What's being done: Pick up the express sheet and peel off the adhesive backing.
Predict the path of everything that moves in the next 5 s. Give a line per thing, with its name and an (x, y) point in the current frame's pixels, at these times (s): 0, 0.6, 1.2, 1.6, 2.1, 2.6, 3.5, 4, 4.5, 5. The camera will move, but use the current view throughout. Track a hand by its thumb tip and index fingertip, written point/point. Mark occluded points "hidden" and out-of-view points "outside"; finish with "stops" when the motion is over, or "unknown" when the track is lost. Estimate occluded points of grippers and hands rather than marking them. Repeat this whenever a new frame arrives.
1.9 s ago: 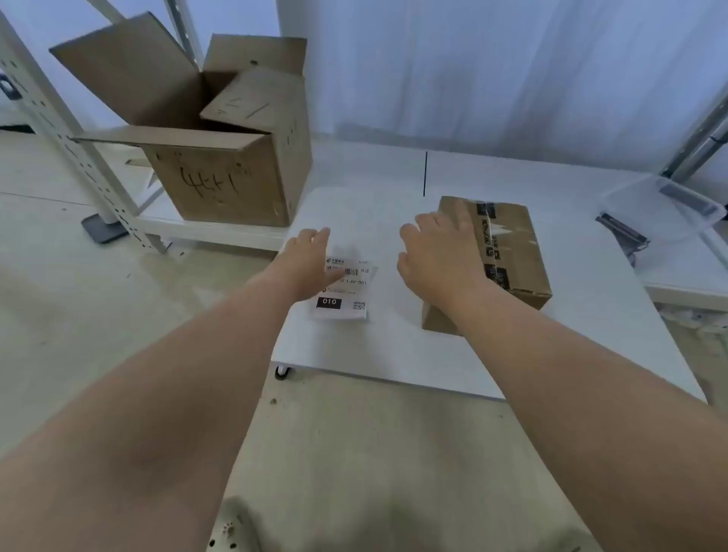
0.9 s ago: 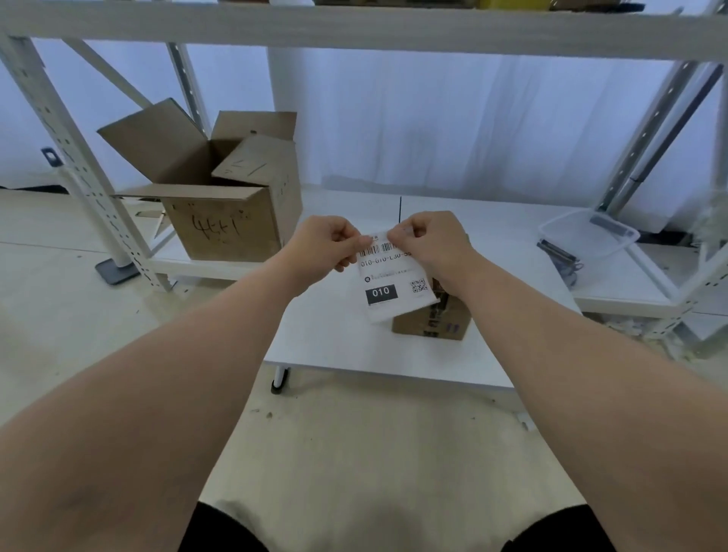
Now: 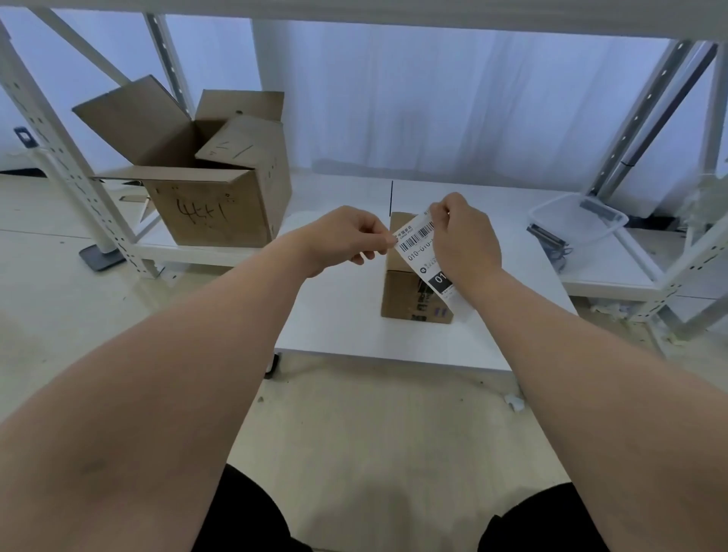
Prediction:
white printed shipping label: (431, 259) (422, 267) (394, 262) (391, 262) (396, 260) (391, 250) (386, 248) (403, 266) (402, 255) (405, 257)
left hand: (393, 241)/(388, 249) (387, 251)/(384, 260) (385, 222)/(384, 232) (379, 220)/(382, 229) (382, 217)/(385, 229) (386, 220)/(387, 224) stops
right hand: (439, 197)/(436, 214) (414, 210)/(413, 225) (392, 227)/(382, 226) (386, 225)/(383, 227) (387, 224)/(387, 227) (391, 217)/(392, 219) stops

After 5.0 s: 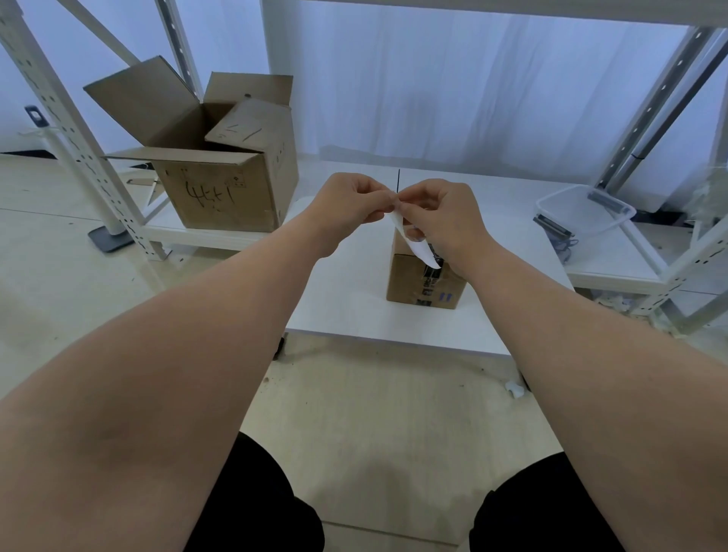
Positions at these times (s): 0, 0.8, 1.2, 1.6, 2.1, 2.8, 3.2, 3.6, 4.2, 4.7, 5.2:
white printed shipping label: (414, 239) (412, 233) (405, 235) (408, 240) (409, 242) (404, 237) (400, 237) (394, 232) (388, 229) (391, 231) (396, 234)
left hand: (395, 200)/(394, 203) (395, 201)/(389, 216) (389, 204)/(388, 212) (393, 204)/(392, 211) (397, 205)/(398, 209) (395, 194)/(394, 199) (393, 191)/(392, 196) (389, 188)/(391, 193) (389, 183)/(393, 195) (387, 187)/(388, 193) (394, 195)/(392, 200)
right hand: (399, 204)/(397, 202) (400, 206)/(394, 202) (397, 201)/(392, 203) (398, 204)/(394, 203) (405, 205)/(403, 203) (402, 197)/(400, 198) (398, 196)/(395, 199) (398, 194)/(394, 197) (394, 189)/(391, 191) (400, 191)/(394, 195) (400, 196)/(394, 202)

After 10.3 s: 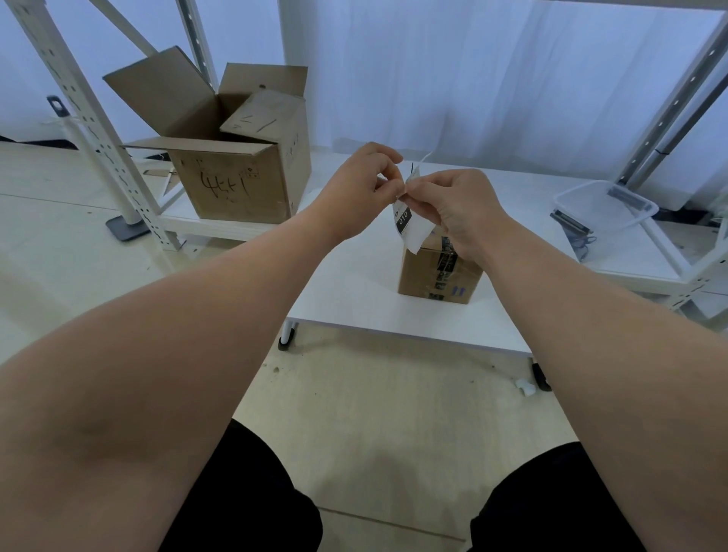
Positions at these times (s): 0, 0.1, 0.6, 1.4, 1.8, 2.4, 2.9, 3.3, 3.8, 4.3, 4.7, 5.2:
white printed shipping label: (412, 214) (411, 214) (397, 220) (402, 233) (403, 232) (409, 227) (409, 198) (406, 194) (418, 182) (407, 194) (418, 221) (410, 218)
left hand: (401, 180)/(399, 189) (400, 181)/(400, 188) (404, 178)/(399, 185) (398, 197)/(399, 207) (398, 203)/(397, 210) (401, 183)/(403, 190) (400, 179)/(402, 187) (398, 174)/(401, 183) (403, 184)/(403, 188) (395, 189)/(390, 197) (397, 193)/(392, 204) (390, 190)/(397, 196)
right hand: (405, 190)/(401, 196) (406, 187)/(403, 195) (411, 179)/(416, 162) (405, 199)/(411, 205) (406, 199)/(409, 204) (404, 187)/(404, 180) (406, 187)/(401, 179) (402, 184)/(400, 176) (399, 183)/(400, 184) (411, 180)/(414, 167) (408, 181)/(410, 194) (396, 189)/(401, 197)

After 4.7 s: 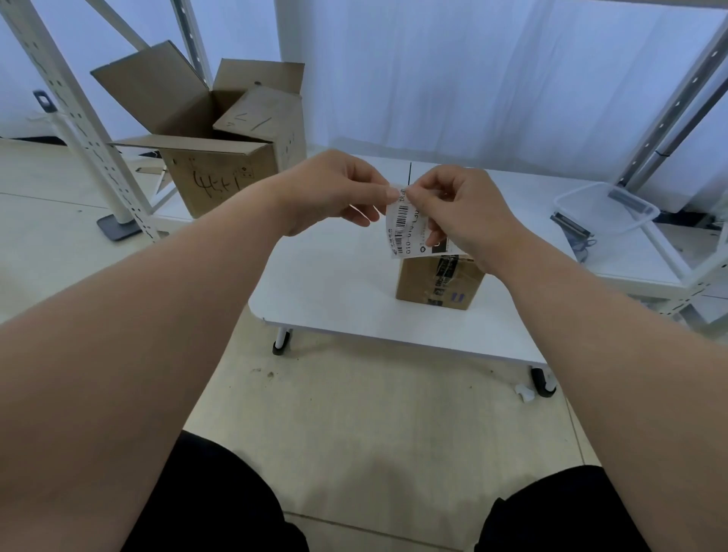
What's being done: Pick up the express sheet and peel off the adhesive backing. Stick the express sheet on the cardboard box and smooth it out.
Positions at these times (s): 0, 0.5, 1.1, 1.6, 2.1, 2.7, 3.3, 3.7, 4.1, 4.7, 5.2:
white printed shipping label: (417, 228) (409, 225) (409, 224) (374, 219) (380, 217) (408, 168) (422, 158) (401, 196) (403, 190) (406, 161) (403, 173)
left hand: (396, 198)/(390, 209) (389, 195)/(395, 201) (394, 198)/(395, 206) (343, 145)/(349, 154) (372, 191)/(372, 149) (407, 192)/(407, 189) (406, 182)/(406, 186) (388, 183)/(387, 187) (397, 181)/(395, 182) (398, 177)/(400, 178) (398, 181)/(403, 179)
right hand: (408, 185)/(410, 199) (394, 194)/(400, 202) (395, 196)/(403, 203) (407, 218)/(411, 223) (409, 231)/(411, 235) (410, 197)/(412, 192) (411, 183)/(403, 191) (405, 195)/(403, 200) (403, 191)/(407, 193) (404, 189)/(399, 196) (402, 189)/(399, 196)

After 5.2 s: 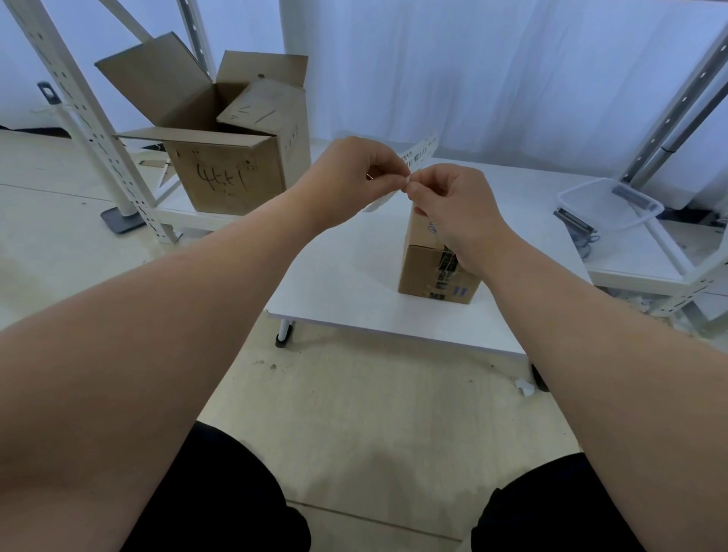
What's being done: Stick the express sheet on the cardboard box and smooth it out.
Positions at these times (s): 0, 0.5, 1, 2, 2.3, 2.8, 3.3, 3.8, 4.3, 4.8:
white printed shipping label: (407, 166) (400, 170) (396, 170) (384, 206) (393, 204) (396, 200) (393, 193) (402, 209) (403, 199) (400, 199)
left hand: (403, 174)/(407, 173) (408, 181)/(405, 175) (404, 184)/(399, 185) (401, 183)/(396, 190) (396, 185)/(395, 193) (389, 184)/(395, 193) (390, 184)/(391, 189) (411, 179)/(404, 203) (397, 197)/(395, 202) (385, 196)/(380, 203)
right hand: (406, 183)/(403, 190) (409, 181)/(406, 185) (406, 185)/(408, 191) (404, 186)/(403, 193) (407, 191)/(405, 194) (416, 192)/(412, 196) (407, 196)/(408, 198) (407, 194)/(408, 199) (411, 199)/(406, 202) (414, 206)/(411, 212)

